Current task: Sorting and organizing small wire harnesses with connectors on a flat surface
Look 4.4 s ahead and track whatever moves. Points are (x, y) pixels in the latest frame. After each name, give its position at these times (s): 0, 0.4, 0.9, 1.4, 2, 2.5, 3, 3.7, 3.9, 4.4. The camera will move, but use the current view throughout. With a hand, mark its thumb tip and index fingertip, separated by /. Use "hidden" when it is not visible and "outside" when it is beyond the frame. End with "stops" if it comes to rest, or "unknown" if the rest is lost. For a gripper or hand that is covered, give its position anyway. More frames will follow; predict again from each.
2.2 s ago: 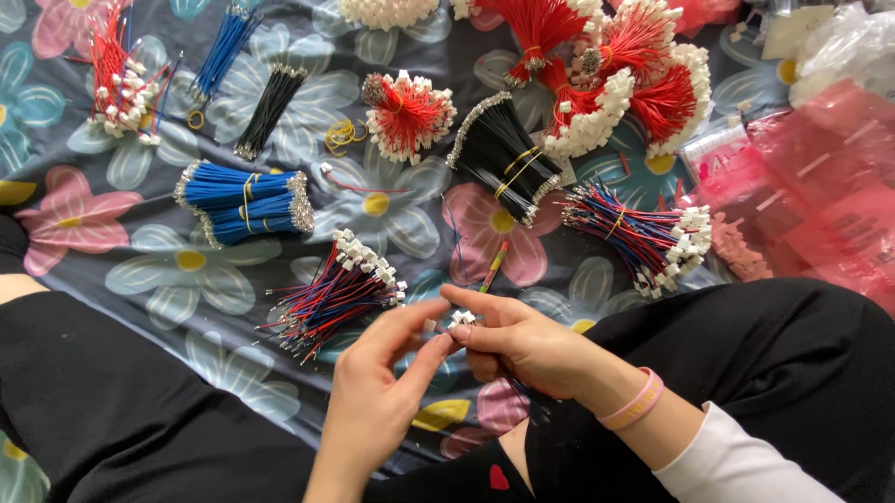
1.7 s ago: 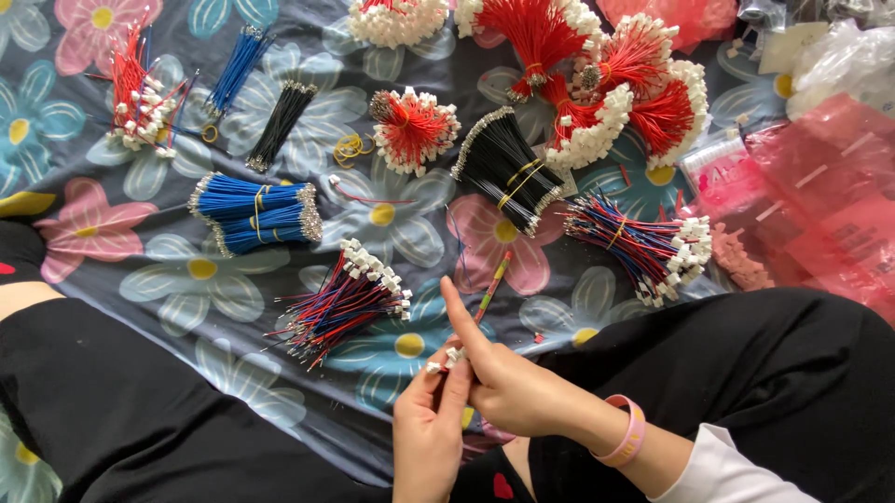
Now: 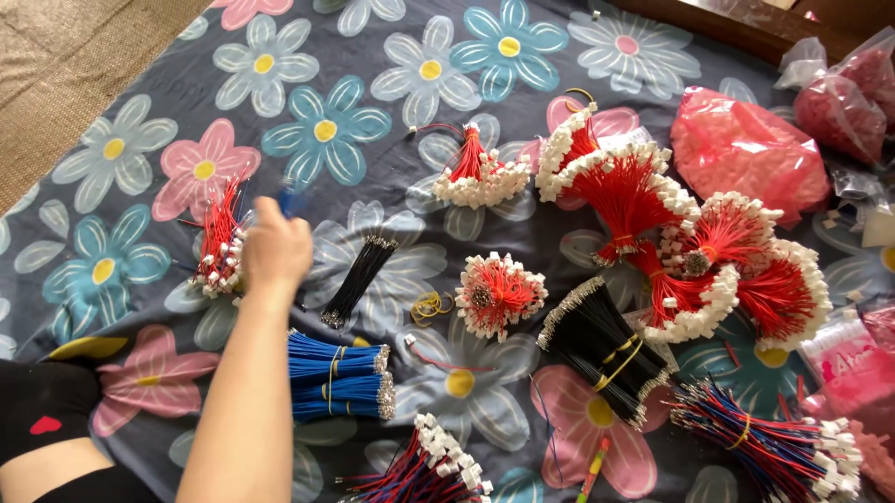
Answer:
small bundle of blue wires: (284, 203) (206, 225) (133, 250) outside (224, 304) (149, 455) outside outside outside outside
loose bunch of red wires with white connectors: (221, 238) (233, 240) (165, 263) outside outside stops
single red wire with white connector: (438, 363) (438, 363) (438, 363) (438, 363) (438, 363) (438, 363) (499, 490) outside outside outside
left hand: (290, 228)/(277, 214) (262, 219)/(191, 248) (179, 266)/(170, 277) outside (233, 316)/(228, 287) (182, 395)/(241, 421) outside outside outside outside
right hand: (614, 476)/(605, 470) (585, 487)/(589, 453) (598, 482)/(592, 464) (629, 490)/(651, 489) (605, 493)/(615, 500) (533, 444)/(539, 444) (450, 353)/(430, 348) outside outside outside

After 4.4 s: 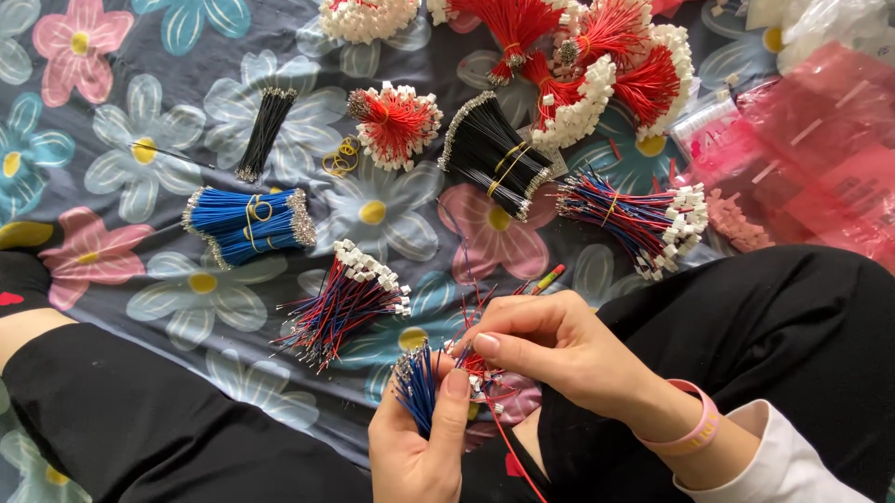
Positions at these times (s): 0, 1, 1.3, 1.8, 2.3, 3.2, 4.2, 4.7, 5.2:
small bundle of blue wires: (418, 393) (390, 386) (396, 390) (405, 397) (412, 403) (435, 410) (434, 403) (391, 395) (362, 389)
multicolored pencil: (545, 282) (545, 282) (545, 282) (545, 282) (545, 282) (545, 282) (545, 282) (545, 282) (580, 304)
left hand: (457, 379)/(457, 372) (380, 359)/(426, 392) unknown
right hand: (474, 346)/(458, 360) (441, 439)/(490, 438) (448, 406)/(458, 427) (496, 441)/(488, 443) (493, 363)/(495, 369) (503, 395)/(480, 396) (502, 383)/(482, 386) (472, 375)/(459, 327) (497, 348)/(492, 340)

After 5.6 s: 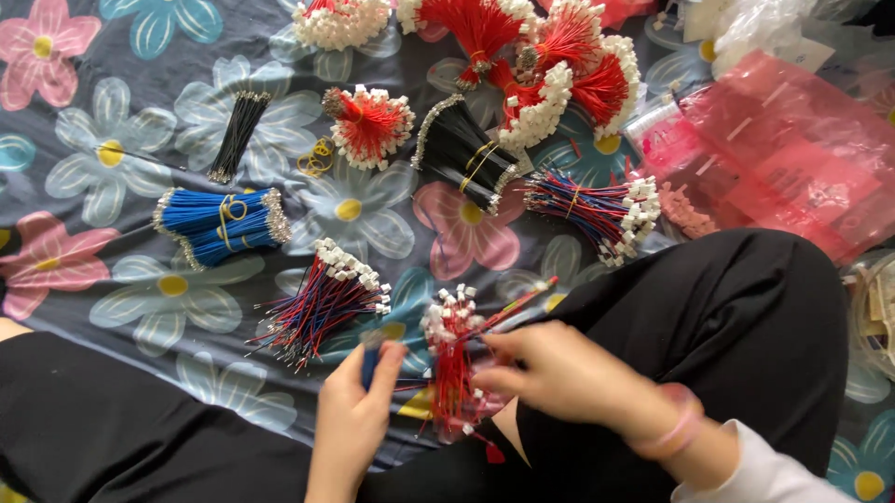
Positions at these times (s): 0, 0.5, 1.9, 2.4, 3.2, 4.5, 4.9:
small bundle of blue wires: (371, 363) (405, 360) (428, 361) (468, 359) (445, 389) (421, 353) (392, 346)
loose bunch of red wires with white connectors: (452, 356) (449, 329) stops
few red and blue wire harnesses: hidden hidden hidden hidden (518, 311) (522, 287) (522, 258)
left hand: (397, 351)/(402, 360) (433, 356)/(429, 365) (455, 357)/(441, 351) (488, 357)/(476, 348) (475, 367)/(473, 360) (451, 333)/(473, 333) (416, 331)/(418, 336)
right hand: (477, 373)/(503, 373) (557, 295)/(556, 301) (516, 287)/(527, 289) (638, 257)/(652, 237) (491, 334)/(480, 323) (506, 297)/(497, 302) (505, 220)/(518, 231)

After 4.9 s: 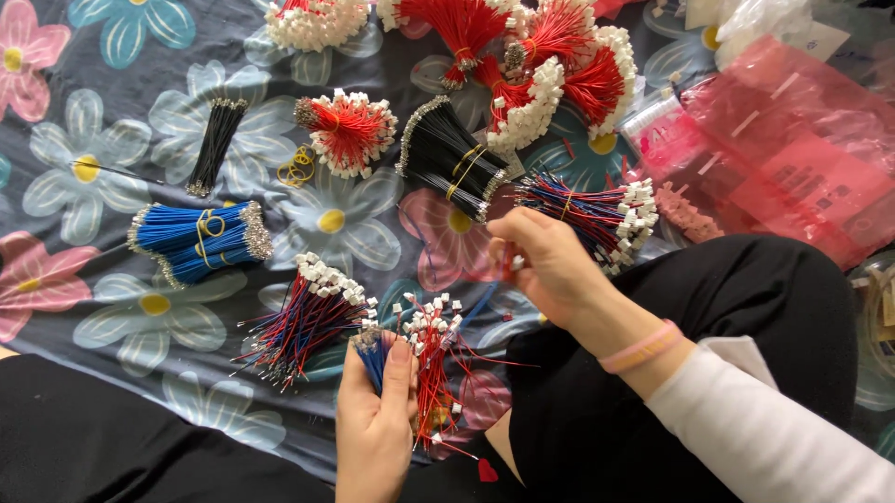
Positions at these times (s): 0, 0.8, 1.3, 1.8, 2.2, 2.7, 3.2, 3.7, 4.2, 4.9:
small bundle of blue wires: (373, 362) (466, 363) (445, 363) (315, 368) (336, 367) (368, 379) (384, 384) (385, 368) (350, 364) (382, 367)
few red and blue wire harnesses: (509, 265) (492, 310) (491, 303) (490, 298) (490, 294) (483, 302) (488, 321) (492, 342) (508, 323) (535, 342)
left hand: (398, 346)/(401, 349) (499, 340)/(479, 390) (460, 348)/(444, 338) (351, 353)/(352, 356) (378, 354)/(378, 357) (416, 359)/(414, 366) (425, 370)/(421, 391) (422, 346)/(432, 340) (384, 346)/(392, 356) (424, 340)/(428, 348)
right hand: (491, 226)/(505, 237) (464, 279)/(447, 255) (436, 308)/(407, 300) (395, 298)/(391, 285) (388, 321)/(408, 300) (432, 324)/(430, 320) (440, 338)/(426, 343) (440, 315)/(441, 325) (439, 299)/(441, 292) (455, 309)/(445, 316)

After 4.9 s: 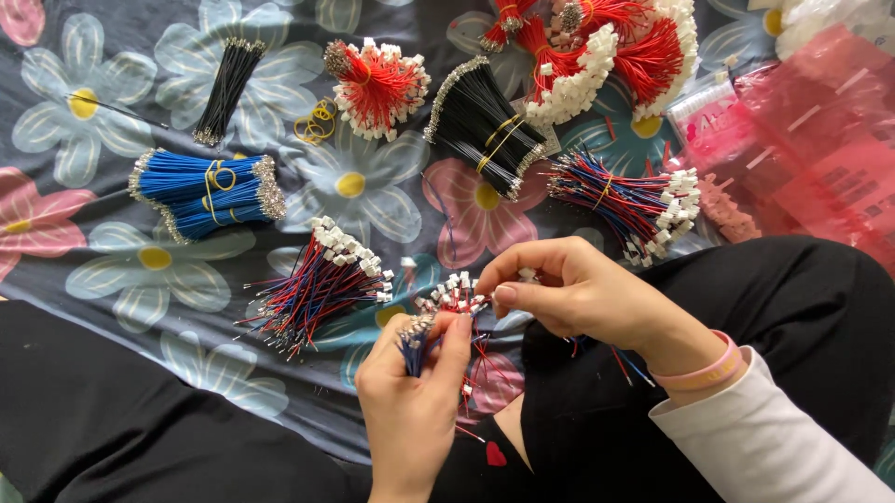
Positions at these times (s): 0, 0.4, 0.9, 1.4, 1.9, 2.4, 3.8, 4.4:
small bundle of blue wires: (414, 349) (422, 352) (415, 347) (418, 330) (526, 350) (494, 392) (419, 313) (400, 187)
few red and blue wire harnesses: (580, 335) (584, 343) (581, 346) (583, 351) (571, 301) (599, 274) (555, 259) (515, 247)
left hand: (461, 324)/(464, 332) (466, 325)/(467, 340) (464, 321)/(463, 333) (469, 311)/(473, 318) (553, 342)/(545, 354) (538, 393)/(535, 390) (450, 299)/(443, 324) (417, 190)/(419, 207)
right hand: (495, 293)/(481, 299) (497, 299)/(475, 306) (491, 300)/(472, 307) (482, 278)/(465, 293) (519, 212)/(518, 251) (608, 152)/(598, 211) (512, 225)/(498, 232) (488, 197)/(483, 189)

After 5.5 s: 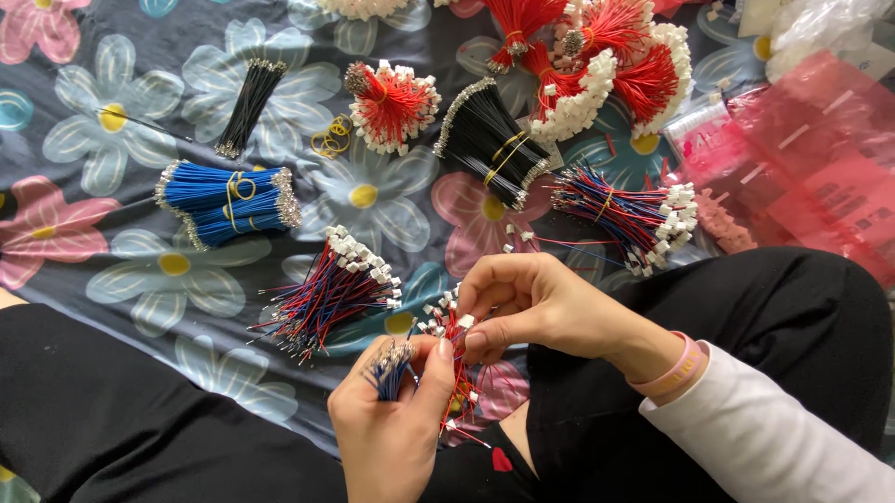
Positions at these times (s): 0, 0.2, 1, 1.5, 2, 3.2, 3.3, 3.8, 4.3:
small bundle of blue wires: (390, 376) (398, 390) (435, 395) (435, 383) (426, 355) (418, 334) (427, 331) (438, 328) (431, 323)
left hand: (444, 345)/(449, 359) (443, 352)/(447, 367) (462, 371)/(454, 360) (464, 365)/(448, 359) (458, 337)/(455, 327) (467, 327)/(464, 336) (469, 322)/(467, 332) (470, 316)/(467, 334) (466, 314)/(464, 323)
right hand: (469, 344)/(465, 318) (475, 336)/(469, 315) (478, 331)/(475, 315) (479, 331)/(473, 316) (486, 312)/(484, 300) (481, 288)/(480, 295) (480, 283)/(477, 300) (477, 289)/(467, 307) (468, 287)/(458, 312)

